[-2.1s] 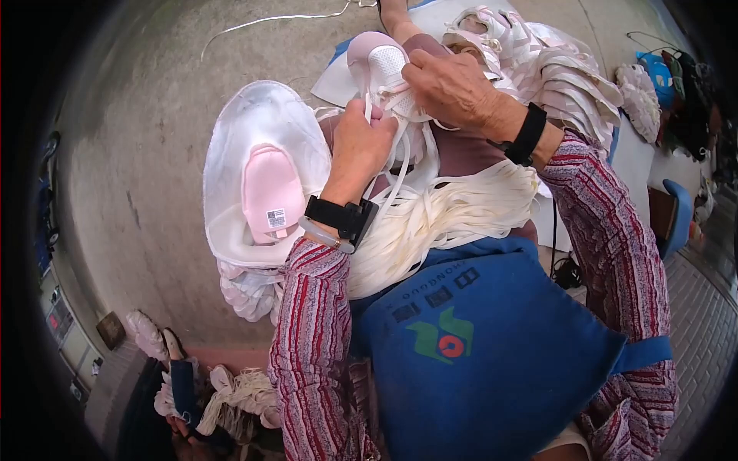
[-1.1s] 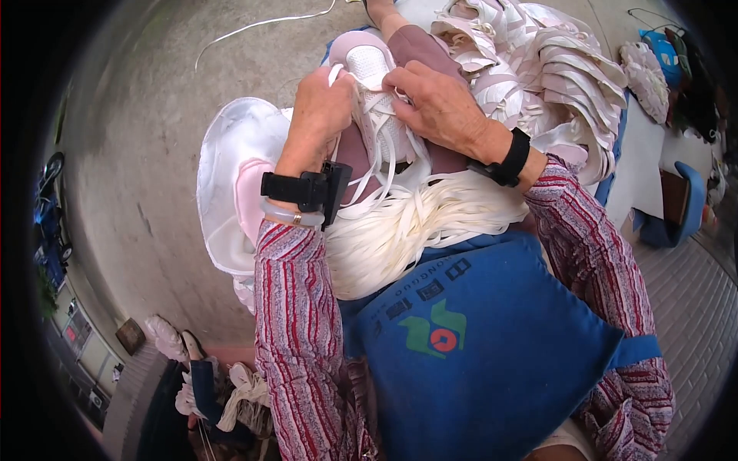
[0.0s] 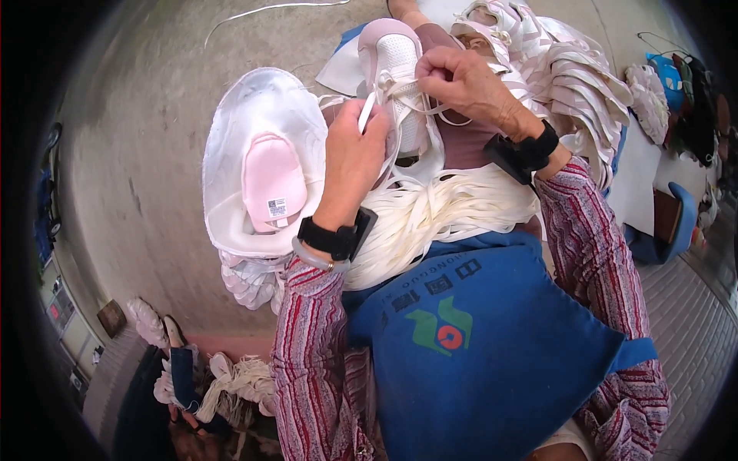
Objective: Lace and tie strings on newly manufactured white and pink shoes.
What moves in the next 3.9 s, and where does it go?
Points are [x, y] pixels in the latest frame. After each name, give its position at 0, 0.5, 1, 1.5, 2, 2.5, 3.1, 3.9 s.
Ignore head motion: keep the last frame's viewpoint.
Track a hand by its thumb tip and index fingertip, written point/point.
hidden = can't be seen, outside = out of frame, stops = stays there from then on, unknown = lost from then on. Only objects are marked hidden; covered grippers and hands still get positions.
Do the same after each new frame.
flat white shoelace: [394, 90] [399, 82] [401, 81] [411, 78] [404, 82] [408, 82] [406, 83] [404, 87]
left hand: [382, 117]/[378, 116] [391, 107]/[385, 98] [408, 109]/[395, 102] [407, 94]/[392, 90] [378, 89]/[367, 86] [402, 97]/[389, 90] [386, 88]/[381, 94] [378, 96]/[383, 105]
right hand: [425, 85]/[426, 84] [424, 79]/[423, 73] [424, 83]/[426, 76] [441, 48]/[443, 39] [441, 70]/[440, 63] [436, 69]/[433, 63] [439, 71]/[432, 63] [444, 101]/[444, 91]

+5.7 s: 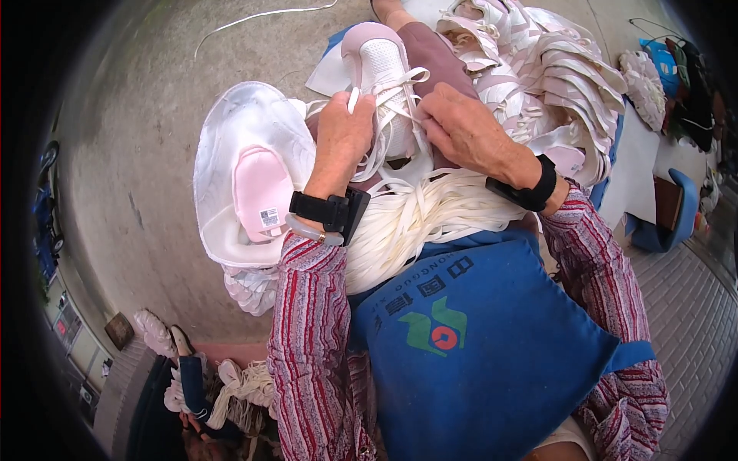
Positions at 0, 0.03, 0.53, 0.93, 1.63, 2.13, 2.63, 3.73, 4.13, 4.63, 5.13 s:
left hand: [369, 98]/[364, 103] [369, 97]/[363, 104] [369, 134]/[362, 142] [385, 130]/[373, 129] [390, 159]/[380, 155] [390, 191]/[383, 187] [391, 160]/[375, 154] [402, 195]/[392, 196] [389, 195]/[379, 195] [359, 217]/[358, 227] [298, 230]/[317, 250]
right hand: [428, 131]/[429, 122] [430, 126]/[430, 117] [420, 140]/[416, 126] [419, 133]/[422, 116] [423, 133]/[425, 116] [429, 119]/[430, 108] [422, 112]/[417, 101] [443, 119]/[441, 114] [436, 137]/[430, 125] [417, 145]/[416, 140] [379, 188]/[371, 178]

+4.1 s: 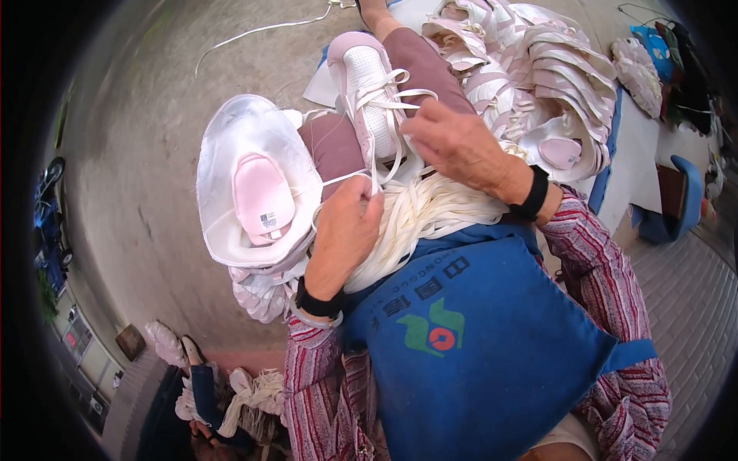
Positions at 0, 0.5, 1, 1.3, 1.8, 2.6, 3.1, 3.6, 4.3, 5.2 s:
white and pink shoe upper: [372, 99] [372, 95] [368, 103] [364, 114] [362, 147] [378, 139] [418, 338] outside outside [368, 106]
flat white shoelace: [379, 98] [378, 100] [372, 103] [363, 113] [360, 144] [377, 133] [422, 333] outside outside [372, 94]
left hand: [379, 195]/[370, 197] [348, 218]/[349, 227] [287, 230]/[305, 248] [278, 236]/[298, 249] [269, 246]/[296, 253] [259, 359]/[287, 348] outside/[256, 457] unknown
right hand: [421, 136]/[414, 125] [405, 146]/[403, 141] [370, 190]/[360, 181] [357, 233]/[343, 224] [369, 328]/[373, 309] [453, 268]/[426, 269] [573, 303]/[515, 285] unknown

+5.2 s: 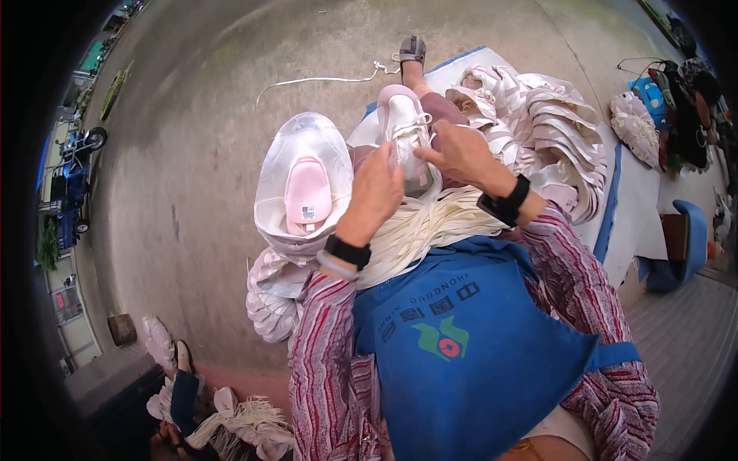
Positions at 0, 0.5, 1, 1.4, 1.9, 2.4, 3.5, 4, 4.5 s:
flat white shoelace: [409, 129] [412, 135] [413, 130] [408, 133] [409, 136] [409, 130] [423, 136] [418, 137] [413, 134]
left hand: [401, 166]/[391, 146] [399, 168]/[393, 138] [390, 157]/[390, 157] [396, 140]/[393, 140] [394, 137]/[388, 140] [397, 140]/[393, 137] [399, 129]/[395, 131] [398, 151]/[392, 154] [400, 147]/[393, 152]
right hand: [428, 146]/[444, 137] [433, 160]/[439, 158] [437, 137]/[439, 137] [422, 132]/[424, 126] [424, 139]/[424, 131] [429, 120]/[424, 118] [495, 119]/[496, 120] [497, 137]/[491, 127] [434, 128]/[431, 122]

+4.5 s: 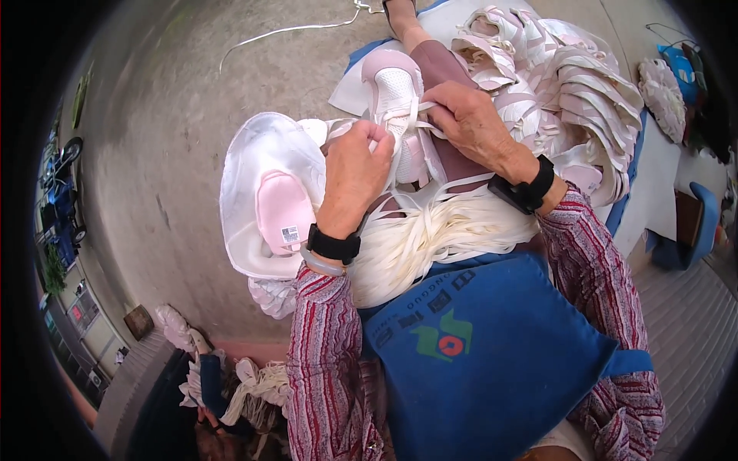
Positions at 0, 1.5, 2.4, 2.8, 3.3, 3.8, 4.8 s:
left hand: [387, 136]/[378, 138] [389, 136]/[379, 127] [385, 117]/[379, 116] [387, 125]/[375, 123] [383, 141]/[370, 143] [366, 136]/[362, 131] [372, 127]/[369, 132]
right hand: [433, 108]/[429, 97] [429, 110]/[428, 106] [437, 96]/[437, 92] [444, 92]/[440, 90] [433, 115]/[437, 102] [431, 163]/[430, 155] [433, 141]/[438, 120]

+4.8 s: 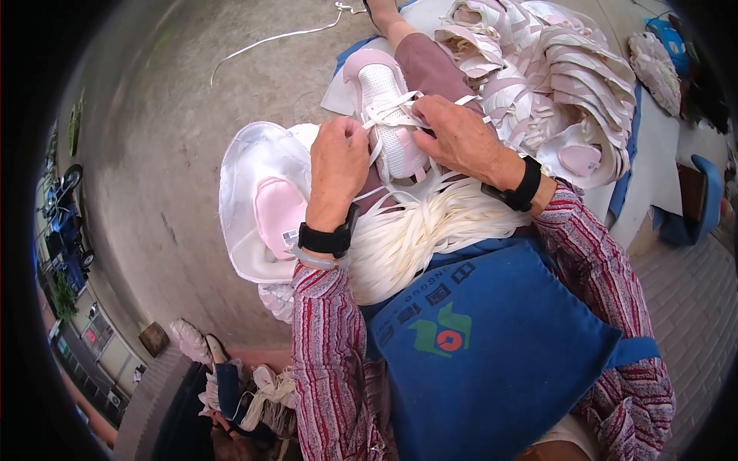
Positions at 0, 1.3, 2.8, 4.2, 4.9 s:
flat white shoelace: [390, 112] [386, 116] [376, 111] [380, 121] [369, 129]
left hand: [357, 129]/[355, 133] [355, 137]/[347, 132] [351, 94]/[346, 109] [153, 107]/[171, 157] [180, 296]/[202, 300]
right hand: [418, 135]/[421, 114] [414, 121]/[409, 111] [401, 121]/[396, 102] [408, 135]/[416, 117] [428, 138]/[430, 135]

